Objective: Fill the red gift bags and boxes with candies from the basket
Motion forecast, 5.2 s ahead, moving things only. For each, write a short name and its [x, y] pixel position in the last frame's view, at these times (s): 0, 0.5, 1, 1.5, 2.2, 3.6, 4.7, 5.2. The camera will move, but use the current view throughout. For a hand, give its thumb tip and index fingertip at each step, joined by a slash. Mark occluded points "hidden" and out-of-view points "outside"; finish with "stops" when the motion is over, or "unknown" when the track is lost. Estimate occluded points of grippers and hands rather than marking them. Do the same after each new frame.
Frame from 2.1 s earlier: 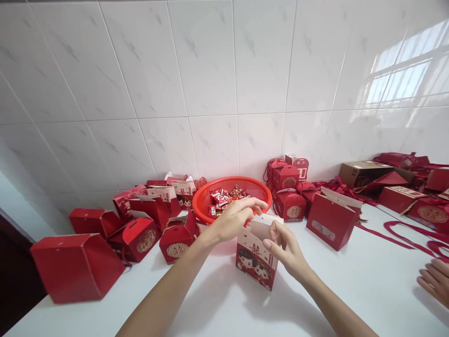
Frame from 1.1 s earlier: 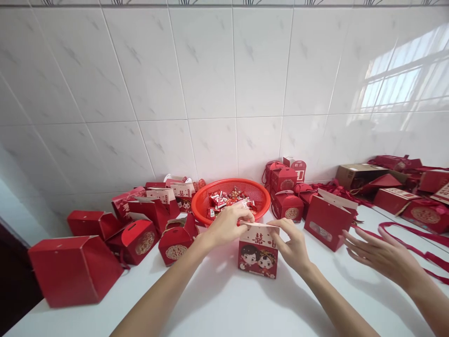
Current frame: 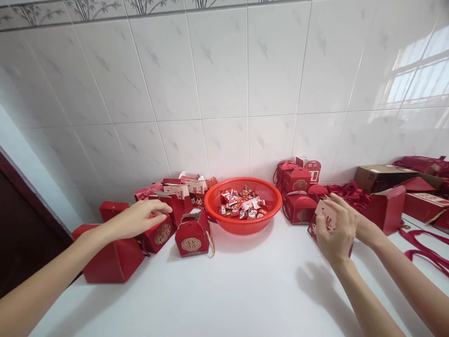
red gift bag with window: [109, 256] [110, 264] [111, 272] [193, 275] [259, 267] [267, 255] stops
right hand: [320, 210]/[321, 201] [292, 223]/[287, 220] [285, 227]/[280, 225] [271, 236]/[265, 233] [271, 246]/[265, 228] [280, 231]/[279, 239] stops

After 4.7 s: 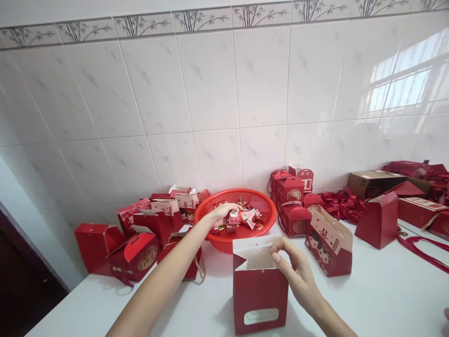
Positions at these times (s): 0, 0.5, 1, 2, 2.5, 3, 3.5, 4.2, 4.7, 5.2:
handful of wrapped candies: [232, 218] [233, 215] [233, 214] [230, 214] [229, 215] [228, 218] [221, 217] [221, 223] stops
left hand: [241, 209]/[242, 210] [241, 218]/[239, 205] [234, 210]/[239, 207] [232, 222]/[235, 202] [234, 219]/[235, 205] [229, 220]/[234, 212] [228, 215]/[225, 216] [229, 215]/[226, 216] unknown

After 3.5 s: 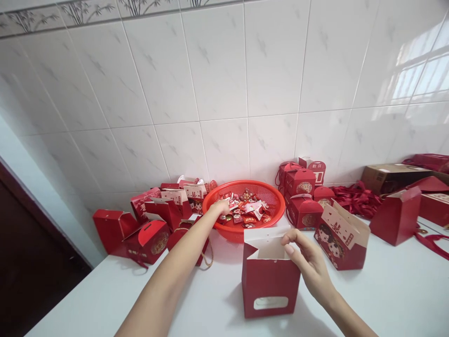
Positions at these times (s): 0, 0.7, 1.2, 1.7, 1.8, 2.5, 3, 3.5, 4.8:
red gift bag with window: [271, 276] [271, 277] [271, 276] [271, 277] [270, 277] [271, 277] [269, 276] [269, 274] [268, 258]
handful of wrapped candies: [228, 207] [228, 213] [229, 212] [230, 211] [230, 211] [230, 204] [233, 198] [272, 240] hidden
right hand: [288, 242]/[286, 251] [288, 243]/[285, 250] [288, 242]/[286, 250] [287, 243]/[286, 251] [287, 243]/[286, 250] [287, 242]/[285, 251] [283, 248]/[278, 244] [280, 246]/[273, 236] [280, 238]/[285, 219]

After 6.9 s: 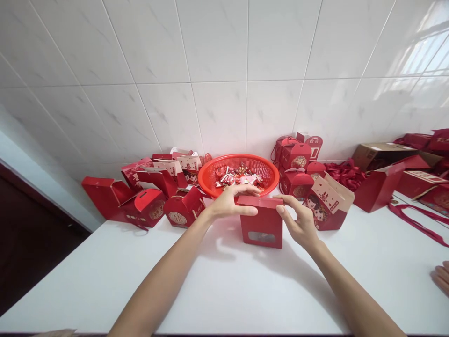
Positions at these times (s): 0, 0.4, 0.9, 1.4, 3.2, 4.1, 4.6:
red gift bag with window: [262, 222] [260, 219] [261, 216] [277, 212] [277, 223] stops
left hand: [258, 212]/[260, 195] [259, 196]/[261, 193] [254, 182]/[233, 199] [268, 204]/[276, 223] [242, 200]/[248, 202] [242, 199]/[245, 201] [239, 202]/[244, 204]
right hand: [278, 205]/[272, 200] [269, 207]/[269, 198] [265, 215]/[265, 204] [270, 216]/[277, 185] [292, 196]/[286, 205] stops

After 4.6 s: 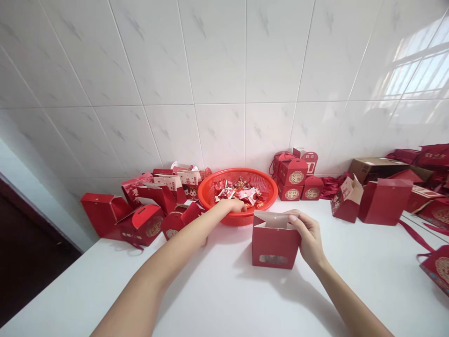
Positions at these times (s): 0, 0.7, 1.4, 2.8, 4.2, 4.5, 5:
handful of wrapped candies: hidden hidden [241, 191] [239, 192] [242, 197] [241, 202] [236, 197]
left hand: [239, 217]/[244, 219] [239, 216]/[245, 219] [248, 194]/[247, 175] [243, 196]/[247, 181] [244, 201]/[247, 200] [248, 205]/[246, 204] [247, 199]/[245, 201]

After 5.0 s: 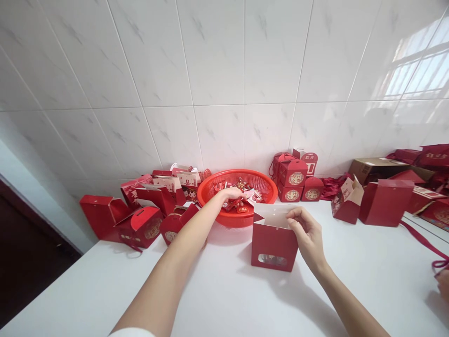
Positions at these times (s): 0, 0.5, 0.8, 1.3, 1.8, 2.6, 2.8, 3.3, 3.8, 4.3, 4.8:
red gift bag with window: [274, 241] [274, 240] [274, 240] [274, 241] [274, 239] [274, 242] [274, 242] [274, 242] [271, 242] [302, 217] [320, 205]
handful of wrapped candies: [236, 198] [238, 204] [235, 197] [233, 203] [236, 186] [272, 214] hidden hidden hidden hidden hidden
left hand: [247, 201]/[244, 203] [248, 198]/[244, 202] [245, 198]/[241, 201] [238, 211]/[238, 208] [255, 180]/[249, 184] [281, 206]/[294, 204] [283, 207]/[295, 204] [287, 209]/[291, 203] [261, 217]/[268, 205] [263, 208]/[271, 201] [234, 214]/[241, 213]
right hand: [290, 218]/[288, 221] [290, 217]/[289, 221] [290, 217]/[289, 221] [290, 218]/[288, 222] [289, 218]/[286, 218] [289, 217]/[284, 216] [288, 217]/[284, 215] [288, 216]/[285, 216] [282, 221]/[283, 204] [313, 200]/[314, 209] [317, 209]/[332, 206]

